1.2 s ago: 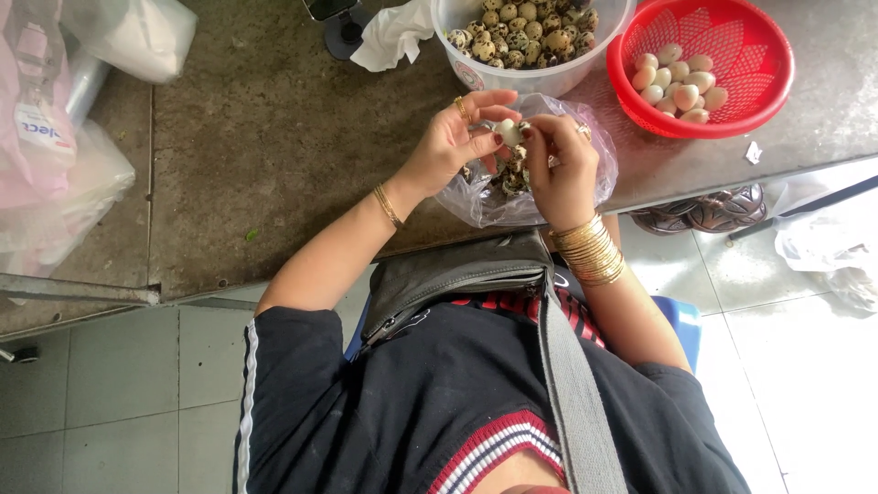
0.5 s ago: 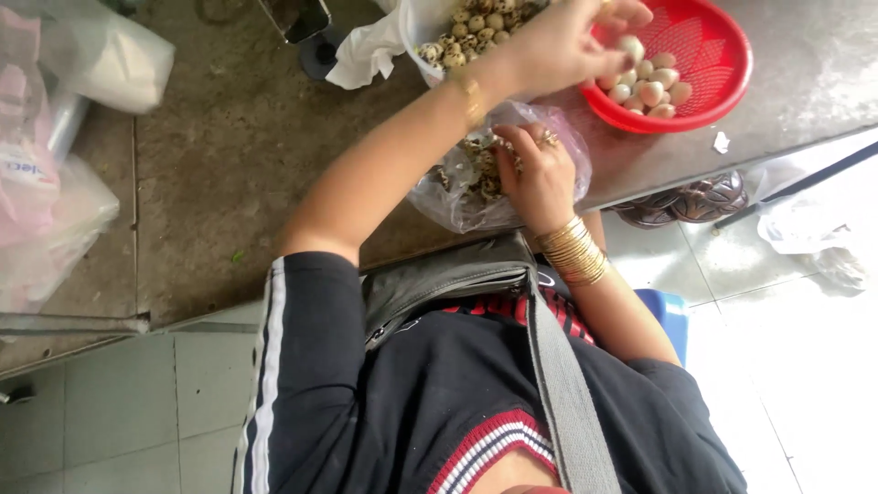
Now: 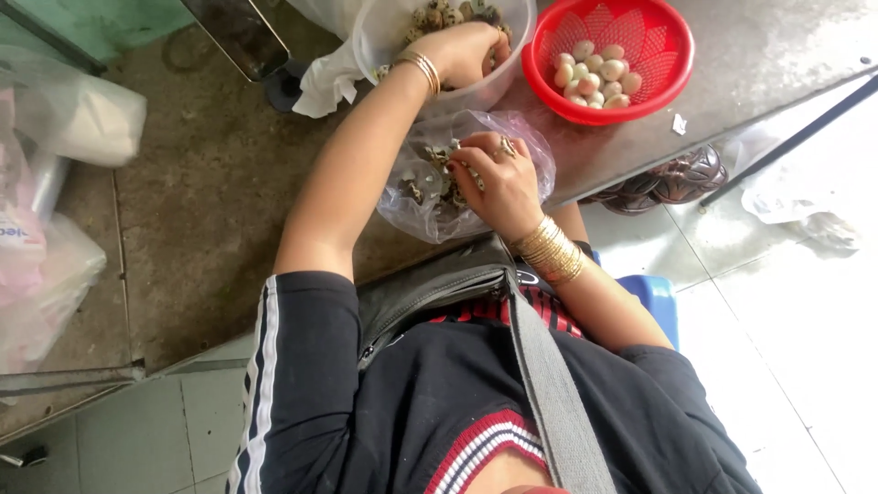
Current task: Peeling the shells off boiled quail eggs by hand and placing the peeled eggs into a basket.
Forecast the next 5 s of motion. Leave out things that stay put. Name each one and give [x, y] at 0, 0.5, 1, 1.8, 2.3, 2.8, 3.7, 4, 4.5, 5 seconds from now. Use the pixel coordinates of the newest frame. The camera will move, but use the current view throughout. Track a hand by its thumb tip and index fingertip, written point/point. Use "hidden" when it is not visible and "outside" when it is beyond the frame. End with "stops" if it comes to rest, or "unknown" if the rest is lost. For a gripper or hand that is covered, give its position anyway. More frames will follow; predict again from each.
quail egg: hidden [466, 46] [443, 152] [446, 158] [454, 162] [451, 158] [443, 150] stops
left hand: [500, 87]/[502, 81] [458, 44]/[469, 30] [436, 152]/[441, 135] [456, 174]/[445, 139] [454, 172]/[454, 144] [457, 172]/[443, 149] [451, 164]/[444, 131] [452, 164]/[445, 136] [454, 165]/[448, 130] [453, 166]/[441, 124]
right hand: [454, 161]/[455, 155] [473, 144]/[471, 128] [454, 156]/[453, 149] [459, 161]/[449, 159] [486, 140]/[479, 139] [463, 150]/[450, 145] [457, 147]/[451, 139] [461, 143]/[453, 142] [469, 139]/[464, 145] [459, 146]/[447, 142]

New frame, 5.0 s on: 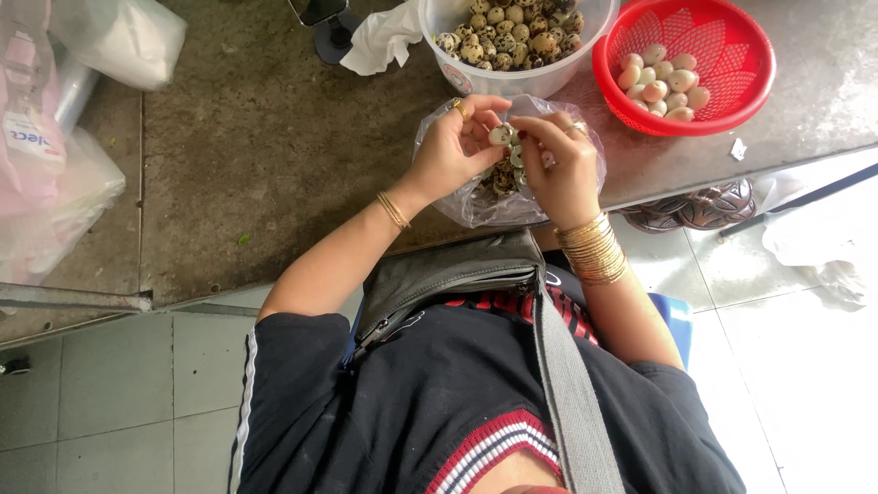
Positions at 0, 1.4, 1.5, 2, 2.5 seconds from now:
left hand: [509, 150]/[507, 103] [503, 127]/[504, 108] [502, 125]/[502, 110] [503, 132]/[505, 116] [492, 128]/[497, 105]
right hand: [524, 129]/[513, 123] [511, 131]/[514, 115] [504, 136]/[511, 113] [528, 129]/[515, 123] [552, 119]/[540, 111]

